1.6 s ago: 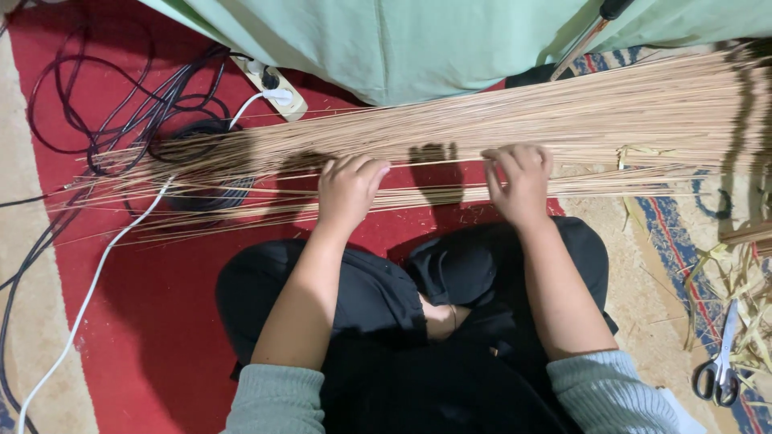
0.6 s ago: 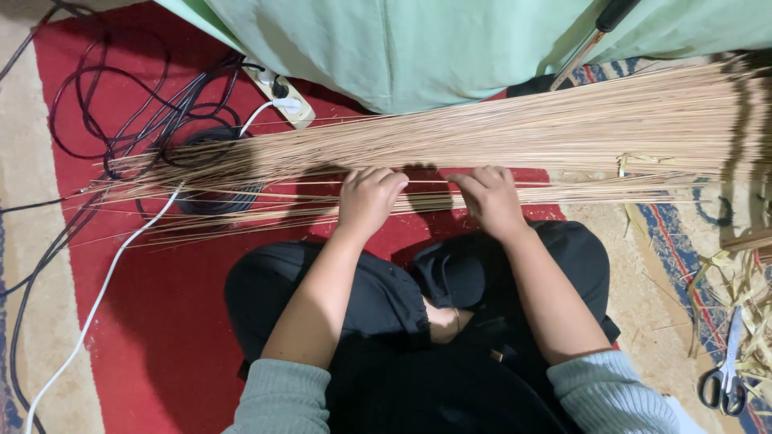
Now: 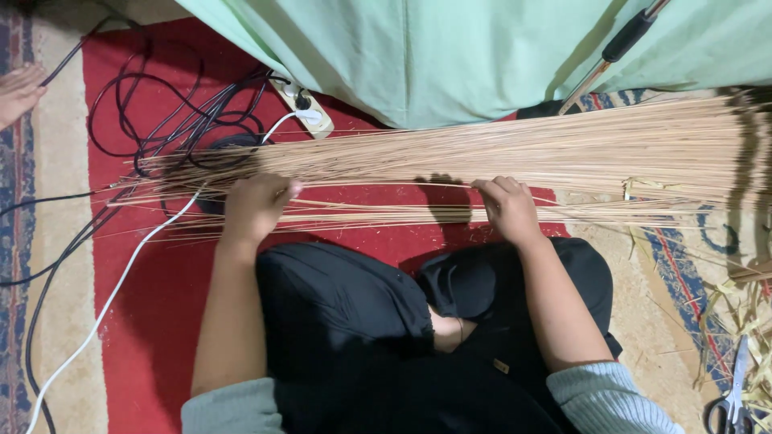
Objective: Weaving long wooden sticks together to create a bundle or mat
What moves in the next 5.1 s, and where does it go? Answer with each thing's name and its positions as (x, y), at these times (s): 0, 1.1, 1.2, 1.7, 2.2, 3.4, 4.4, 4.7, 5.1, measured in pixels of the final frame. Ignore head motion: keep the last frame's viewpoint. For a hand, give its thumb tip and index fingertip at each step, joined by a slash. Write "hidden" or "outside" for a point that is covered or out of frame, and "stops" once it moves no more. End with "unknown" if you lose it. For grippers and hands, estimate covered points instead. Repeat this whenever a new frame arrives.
long thin wooden stick: (444, 184) (441, 205) (445, 203) (438, 211) hidden hidden hidden hidden hidden
left hand: (298, 189)/(297, 189) (393, 214)/(396, 213) (388, 205)/(391, 208) (384, 216)/(384, 215) (392, 187)/(390, 184) (400, 178)/(395, 173) (415, 194)/(413, 189) (391, 194)/(387, 191) (386, 184)/(384, 181)
right hand: (483, 191)/(474, 186) (449, 212)/(445, 207) (466, 206)/(463, 202) (486, 215)/(486, 208) (482, 183)/(481, 181) (470, 178)/(469, 173) (450, 188)/(440, 183) (480, 190)/(476, 186) (500, 186)/(498, 182)

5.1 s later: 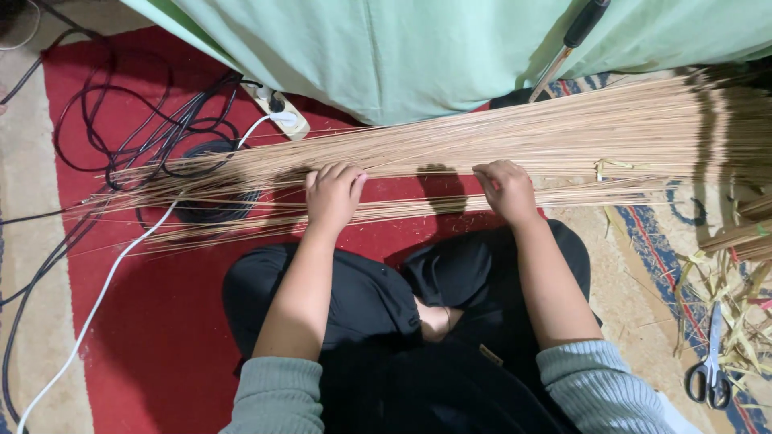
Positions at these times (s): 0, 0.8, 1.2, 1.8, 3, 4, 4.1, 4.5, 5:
left hand: (364, 180)/(362, 177) (374, 182)/(371, 180) (361, 180)/(359, 178) (376, 186)/(376, 184) (376, 180)/(375, 176) (380, 187)/(378, 183) (383, 187)/(381, 185) (348, 174)/(347, 173) (223, 183)/(223, 182)
right hand: (476, 174)/(474, 171) (473, 176)/(471, 172) (481, 175)/(479, 171) (468, 178)/(466, 177) (472, 174)/(469, 169) (480, 176)/(476, 170) (458, 190)/(448, 177) (493, 169)/(488, 169) (504, 172)/(500, 172)

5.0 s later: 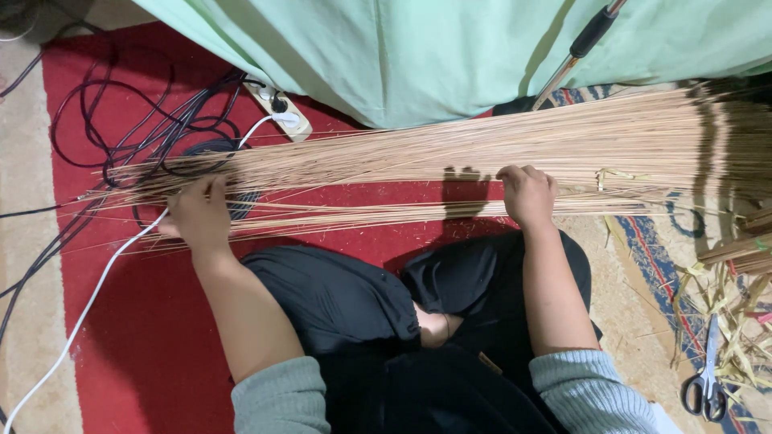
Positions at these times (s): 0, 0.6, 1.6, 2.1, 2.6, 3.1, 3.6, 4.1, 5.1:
long thin wooden stick: (432, 181) (447, 186) (423, 206) hidden hidden hidden hidden hidden hidden
long thin wooden stick: hidden hidden hidden hidden hidden hidden (418, 147) (407, 186) (412, 192)
left hand: (222, 183)/(221, 182) (86, 229)/(82, 230) (371, 207)/(375, 212) (371, 196)/(371, 198) (367, 179)/(365, 178) (364, 176)/(362, 170) (380, 154)/(378, 152) (391, 194)/(391, 189) (403, 195)/(400, 192)
right hand: (504, 179)/(500, 178) (498, 188)/(488, 190) (459, 207)/(454, 204) (455, 207)/(454, 202) (457, 166)/(454, 161) (450, 162)/(451, 157) (452, 148)/(447, 146) (420, 187)/(415, 185) (427, 194)/(428, 191)

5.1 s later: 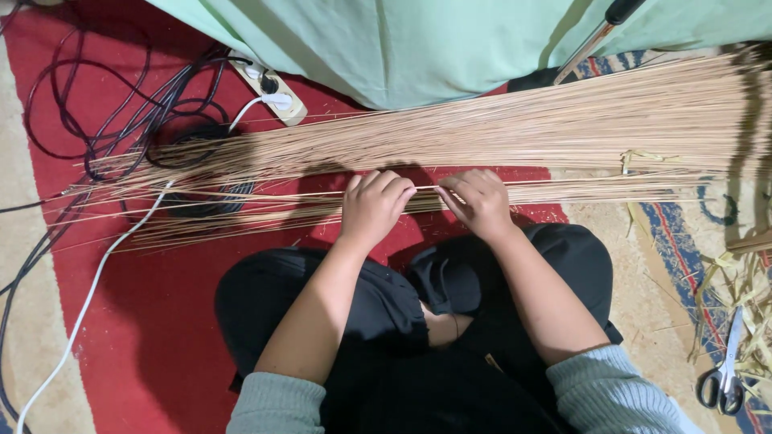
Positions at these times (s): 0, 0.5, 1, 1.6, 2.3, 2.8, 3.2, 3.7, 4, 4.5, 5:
left hand: (413, 191)/(409, 187) (411, 188)/(407, 188) (405, 197)/(396, 200) (403, 199)/(399, 199) (404, 198)/(400, 199) (404, 198)/(401, 197) (404, 197)/(400, 196) (398, 199)/(402, 197) (405, 198)/(407, 195) (413, 192)/(410, 191) (401, 195)/(395, 194)

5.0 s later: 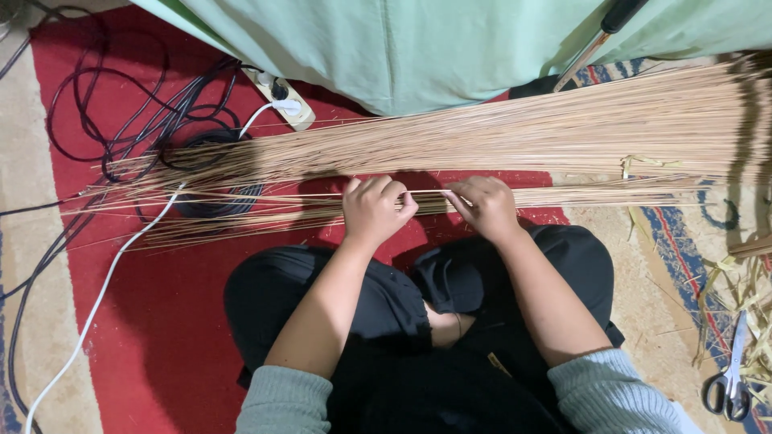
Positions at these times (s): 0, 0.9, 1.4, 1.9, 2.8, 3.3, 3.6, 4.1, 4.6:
long thin wooden stick: (427, 190) (427, 193) (427, 195) (429, 199) (431, 199) (430, 197) (430, 197) (428, 206) (427, 212)
left hand: (405, 197)/(399, 197) (403, 199)/(397, 198) (409, 201)/(400, 199) (400, 207)/(402, 204) (407, 205)/(405, 198) (410, 197)/(407, 194) (407, 197)/(407, 193) (402, 210)/(398, 212) (399, 211)/(396, 213)
right hand: (445, 193)/(446, 190) (447, 197)/(448, 194) (444, 198)/(447, 195) (449, 202)/(450, 199) (451, 207)/(454, 203) (454, 203)/(455, 199) (454, 204)/(456, 199) (449, 211)/(453, 207) (449, 215)/(453, 211)

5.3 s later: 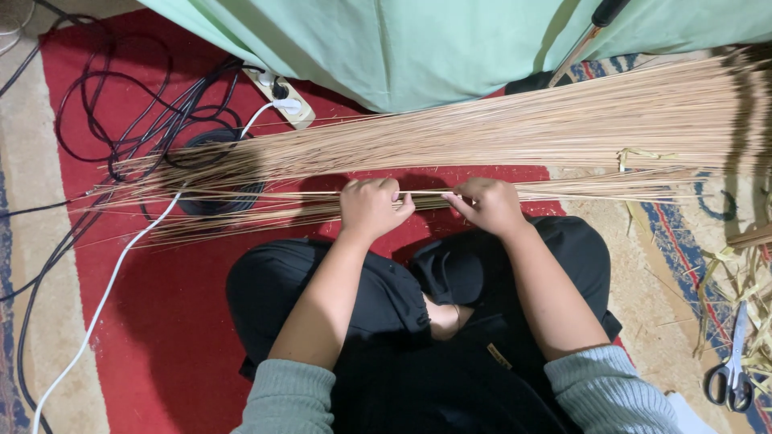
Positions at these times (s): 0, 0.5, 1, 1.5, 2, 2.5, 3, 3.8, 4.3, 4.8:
left hand: (407, 200)/(390, 201) (397, 198)/(396, 196) (399, 197)/(399, 185) (409, 193)/(401, 186) (411, 194)/(405, 190) (410, 193)/(404, 192) (399, 188)/(393, 188) (404, 192)/(405, 184) (396, 194)/(397, 191) (398, 189)/(400, 182)
right hand: (447, 198)/(451, 194) (450, 195)/(455, 191) (451, 194)/(458, 192) (451, 195)/(458, 193) (451, 195)/(458, 191) (449, 198)/(455, 193) (461, 187)/(463, 181) (454, 190)/(457, 187) stops

